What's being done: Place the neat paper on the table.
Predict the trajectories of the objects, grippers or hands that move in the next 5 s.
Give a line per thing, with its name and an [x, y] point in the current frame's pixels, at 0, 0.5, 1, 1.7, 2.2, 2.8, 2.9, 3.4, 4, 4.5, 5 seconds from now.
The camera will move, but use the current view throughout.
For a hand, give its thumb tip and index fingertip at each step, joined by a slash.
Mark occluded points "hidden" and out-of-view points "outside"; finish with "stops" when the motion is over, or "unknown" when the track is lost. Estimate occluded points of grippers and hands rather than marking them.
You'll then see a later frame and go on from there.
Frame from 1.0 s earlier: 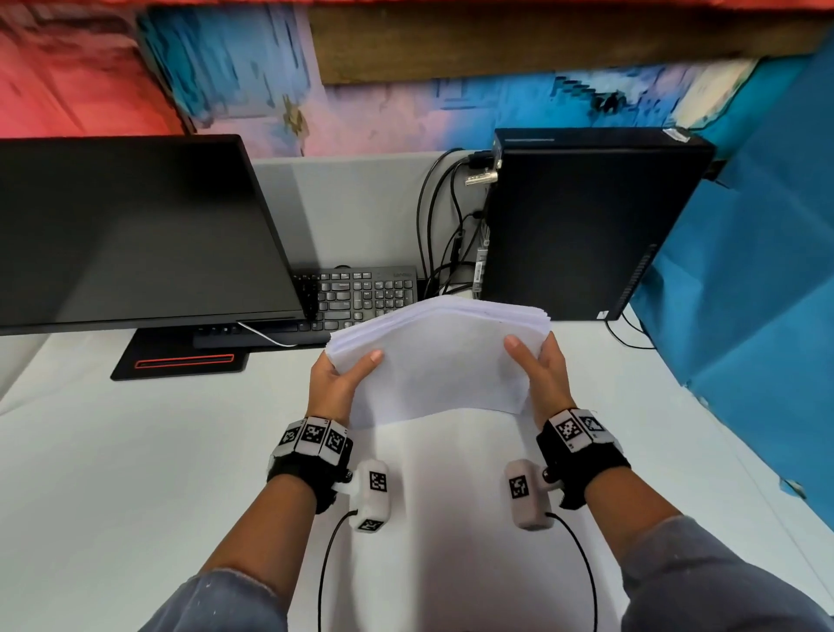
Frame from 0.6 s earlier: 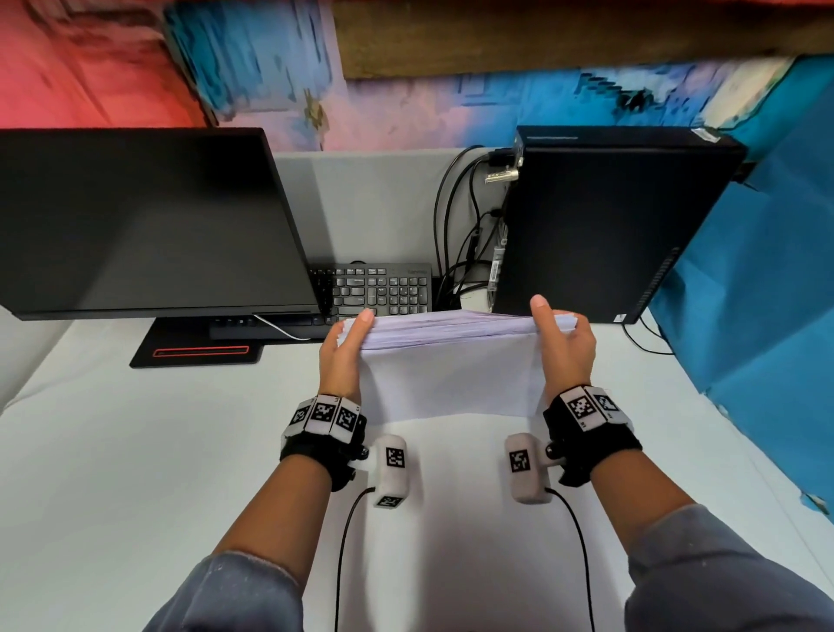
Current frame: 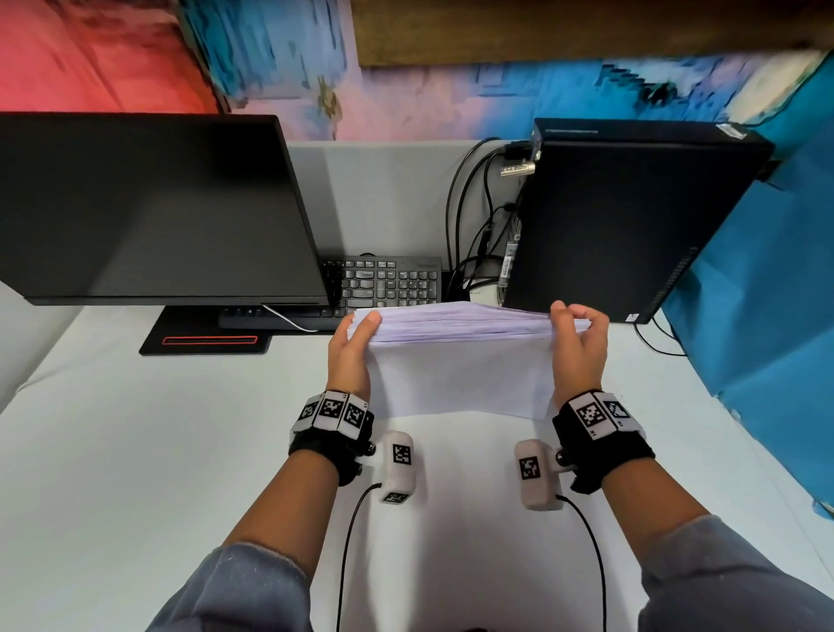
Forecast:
stack of white paper: [461, 358] [464, 356] [459, 354] [463, 352] [467, 365] [455, 372] [455, 375] [449, 387] [465, 355] [459, 377] [454, 352]
left hand: [382, 307]/[364, 315] [399, 355]/[386, 323] [442, 308]/[433, 299] [399, 332]/[391, 307] [403, 269]/[398, 286] [390, 281]/[374, 317] [390, 281]/[380, 316] [395, 313]/[398, 316] [374, 371]/[368, 351] [386, 382]/[376, 371] [377, 347]/[365, 327]
right hand: [557, 304]/[567, 309] [567, 295]/[570, 305] [476, 307]/[465, 288] [529, 337]/[521, 320] [545, 280]/[549, 312] [527, 283]/[532, 288] [485, 305]/[503, 301] [453, 337]/[435, 315] [544, 298]/[541, 274] [531, 387]/[530, 365] [532, 352]/[534, 330]

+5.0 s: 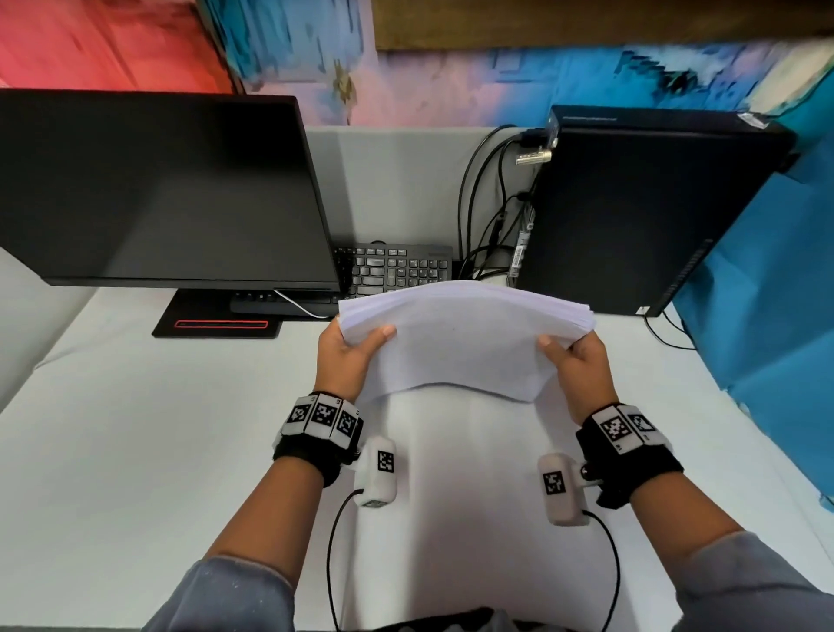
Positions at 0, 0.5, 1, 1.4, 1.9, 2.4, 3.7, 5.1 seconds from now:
stack of white paper: [465, 339] [460, 358] [457, 358] [456, 359] [457, 358] [465, 359] [491, 312] [416, 395]
left hand: [390, 332]/[378, 312] [371, 303]/[377, 313] [369, 306]/[374, 316] [370, 301]/[359, 309] [342, 301]/[374, 317] [393, 286]/[385, 306] [413, 322]/[413, 304] [355, 402]/[359, 406]
right hand: [544, 341]/[546, 319] [555, 303]/[544, 314] [549, 302]/[542, 320] [544, 303]/[546, 319] [567, 298]/[545, 318] [561, 298]/[548, 316] [524, 334]/[531, 320] [468, 402]/[470, 410]

